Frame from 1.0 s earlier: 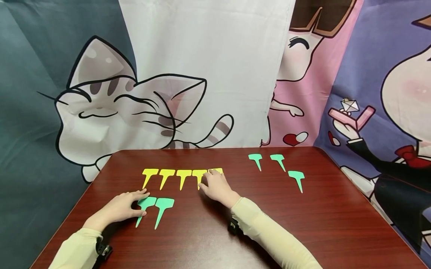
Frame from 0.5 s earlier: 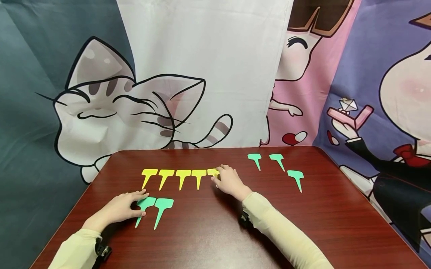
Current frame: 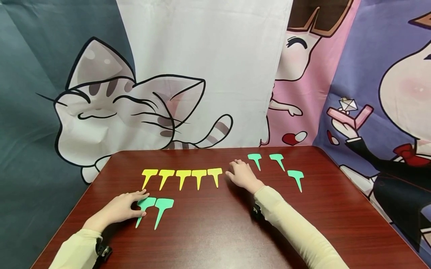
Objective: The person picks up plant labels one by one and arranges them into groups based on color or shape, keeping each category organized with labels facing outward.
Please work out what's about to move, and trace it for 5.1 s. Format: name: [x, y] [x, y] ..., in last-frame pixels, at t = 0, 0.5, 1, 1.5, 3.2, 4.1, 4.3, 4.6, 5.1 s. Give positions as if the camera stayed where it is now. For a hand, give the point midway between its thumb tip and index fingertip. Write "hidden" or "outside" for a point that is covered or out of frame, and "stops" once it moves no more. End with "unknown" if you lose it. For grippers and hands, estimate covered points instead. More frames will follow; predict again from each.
right hand: [227, 169] [239, 166] [250, 166] [256, 164] [262, 164] stops

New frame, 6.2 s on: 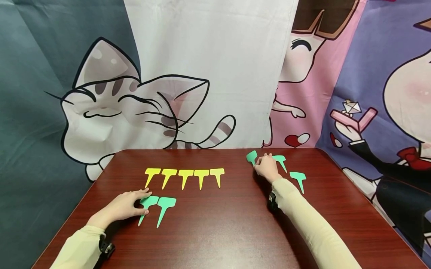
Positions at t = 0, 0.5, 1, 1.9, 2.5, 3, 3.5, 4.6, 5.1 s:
green T-shaped plant label: [252, 158] [246, 159] [240, 162] [227, 170] [218, 177] [209, 183] [200, 190] [193, 194] [193, 195]
right hand: [257, 168] [250, 170] [244, 174] [230, 183] [222, 191] [215, 197] [206, 203] [199, 208] [199, 208]

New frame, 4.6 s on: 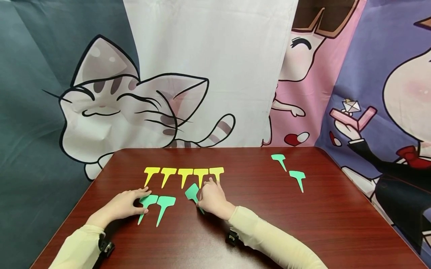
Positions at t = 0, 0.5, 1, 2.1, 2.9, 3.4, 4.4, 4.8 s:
green T-shaped plant label: [193, 193] [192, 194] [188, 196] [184, 199] stops
right hand: [199, 207] [199, 207] [192, 209] [185, 211] [183, 211] [186, 209] [203, 189] [216, 183]

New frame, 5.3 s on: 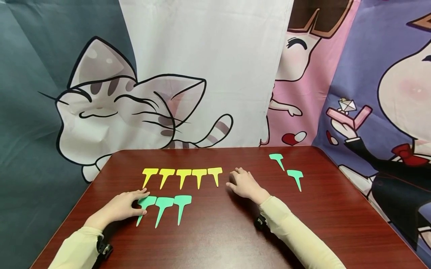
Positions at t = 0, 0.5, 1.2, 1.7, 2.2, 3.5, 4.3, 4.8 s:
right hand: [229, 180] [243, 178] [266, 177] [281, 178] [295, 179] [301, 181] [301, 181] [296, 183]

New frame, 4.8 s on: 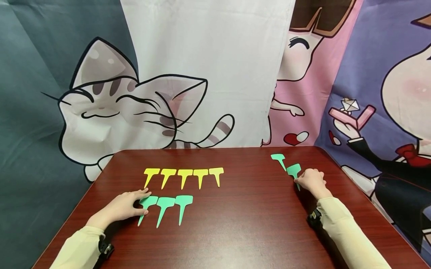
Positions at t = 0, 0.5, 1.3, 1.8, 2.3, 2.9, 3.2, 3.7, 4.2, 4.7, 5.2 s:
green T-shaped plant label: [294, 171] [294, 170] [281, 166] [268, 166] [257, 167] [241, 172] [235, 177] [225, 182] [216, 188] [210, 191] [209, 192]
right hand: [298, 184] [298, 183] [286, 179] [273, 177] [262, 178] [247, 184] [241, 187] [232, 193] [224, 200] [219, 202] [216, 204]

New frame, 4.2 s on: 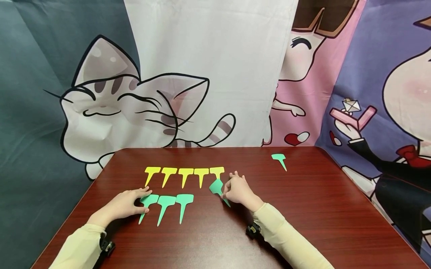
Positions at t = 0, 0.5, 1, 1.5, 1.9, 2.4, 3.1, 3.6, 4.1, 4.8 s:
green T-shaped plant label: [217, 188] [211, 190] [210, 191] [206, 193] [204, 195] stops
right hand: [225, 199] [220, 201] [216, 203] [212, 203] [208, 205] [207, 206] [208, 194] [222, 183] [234, 177] [249, 175]

